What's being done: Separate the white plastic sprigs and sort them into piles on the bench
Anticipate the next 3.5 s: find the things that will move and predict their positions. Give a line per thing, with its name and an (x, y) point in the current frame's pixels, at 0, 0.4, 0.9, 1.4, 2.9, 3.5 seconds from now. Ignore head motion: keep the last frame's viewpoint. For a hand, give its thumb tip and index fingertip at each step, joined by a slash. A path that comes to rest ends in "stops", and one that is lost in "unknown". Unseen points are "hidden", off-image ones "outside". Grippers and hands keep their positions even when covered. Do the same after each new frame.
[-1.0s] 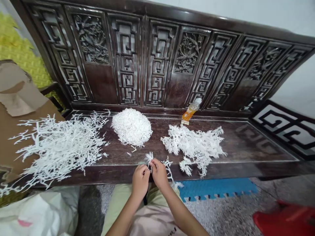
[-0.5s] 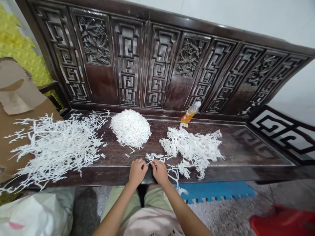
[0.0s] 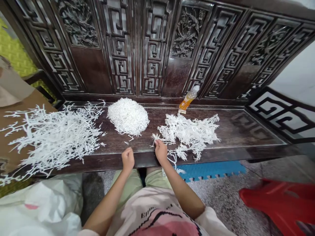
white plastic branched sprig: (170, 152) (166, 151) (160, 145) (167, 147) (166, 145) (167, 147)
left hand: (132, 149)/(132, 157) (128, 143)/(128, 139) (134, 143)/(137, 142) (141, 134)/(142, 132) (148, 140)/(148, 143) (142, 141)/(142, 146)
right hand: (156, 142)/(154, 144) (151, 144)/(150, 146) (151, 141)/(149, 144) (152, 136)/(150, 137) (151, 138)/(150, 140) (156, 137)/(154, 139)

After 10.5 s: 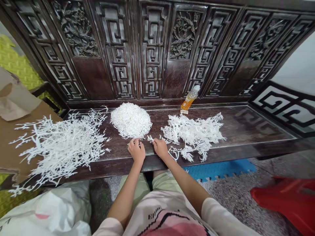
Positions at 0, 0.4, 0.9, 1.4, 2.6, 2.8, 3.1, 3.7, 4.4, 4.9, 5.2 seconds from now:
left hand: (141, 142)/(142, 139) (149, 144)/(148, 146) (148, 143)/(147, 142) (148, 143)/(147, 144) (141, 141)/(141, 139) (145, 142)/(145, 142) (147, 143)/(148, 147) (150, 144)/(149, 145) (148, 145)/(148, 148) stops

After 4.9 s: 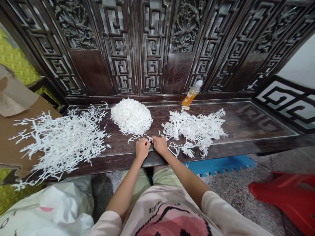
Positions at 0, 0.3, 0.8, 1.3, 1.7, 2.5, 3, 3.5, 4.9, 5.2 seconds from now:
left hand: (148, 141)/(149, 145) (148, 141)/(149, 145) (139, 139)/(141, 139) (147, 140)/(148, 139) (147, 141)/(147, 141) (148, 142)/(149, 136) (148, 141)/(148, 141) (149, 142)/(149, 139) (147, 140)/(147, 141) (149, 141)/(147, 141)

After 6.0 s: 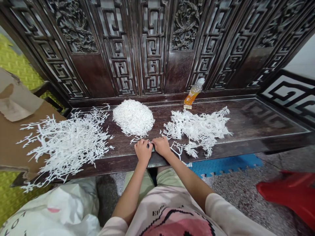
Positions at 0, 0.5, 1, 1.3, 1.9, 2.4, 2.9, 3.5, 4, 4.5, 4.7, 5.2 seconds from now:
white plastic branched sprig: (175, 146) (175, 145) (175, 145) (175, 146) (175, 146) (174, 146) (175, 145) (174, 146) (174, 146) (175, 146) (178, 151) (190, 160)
left hand: (149, 143)/(150, 144) (148, 143)/(149, 147) (150, 142)/(148, 136) (151, 143)/(150, 139) (149, 143)/(150, 146) (147, 145)/(149, 149) (149, 143)/(148, 139) (147, 144)/(149, 146) (147, 144)/(149, 147) (141, 142)/(141, 139) (142, 142)/(141, 138) (156, 145)/(158, 138)
right hand: (153, 141)/(154, 144) (157, 139)/(156, 140) (153, 142)/(153, 144) (153, 142)/(153, 144) (154, 142)/(153, 145) (155, 139)/(155, 142) (152, 142)/(152, 145) (153, 142)/(152, 144) (154, 142)/(152, 145) (154, 140)/(153, 143) (160, 139)/(157, 142) (174, 147)/(171, 149)

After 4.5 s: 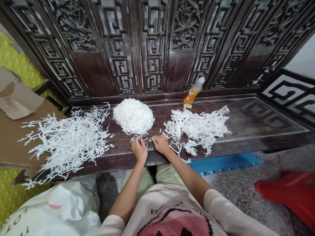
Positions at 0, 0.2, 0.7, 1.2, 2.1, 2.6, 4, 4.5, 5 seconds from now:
white plastic branched sprig: (175, 144) (178, 149) (190, 159) stops
left hand: (142, 140)/(142, 138) (143, 140)/(142, 136) (156, 143)/(158, 136) (157, 130)/(158, 127) (150, 145)/(152, 137) (148, 140)/(141, 129) (142, 135)/(131, 127) (152, 139)/(151, 134) (155, 138)/(156, 130)
right hand: (154, 139)/(154, 142) (161, 137)/(157, 140) (174, 146)/(171, 148) (172, 147)/(171, 149) stops

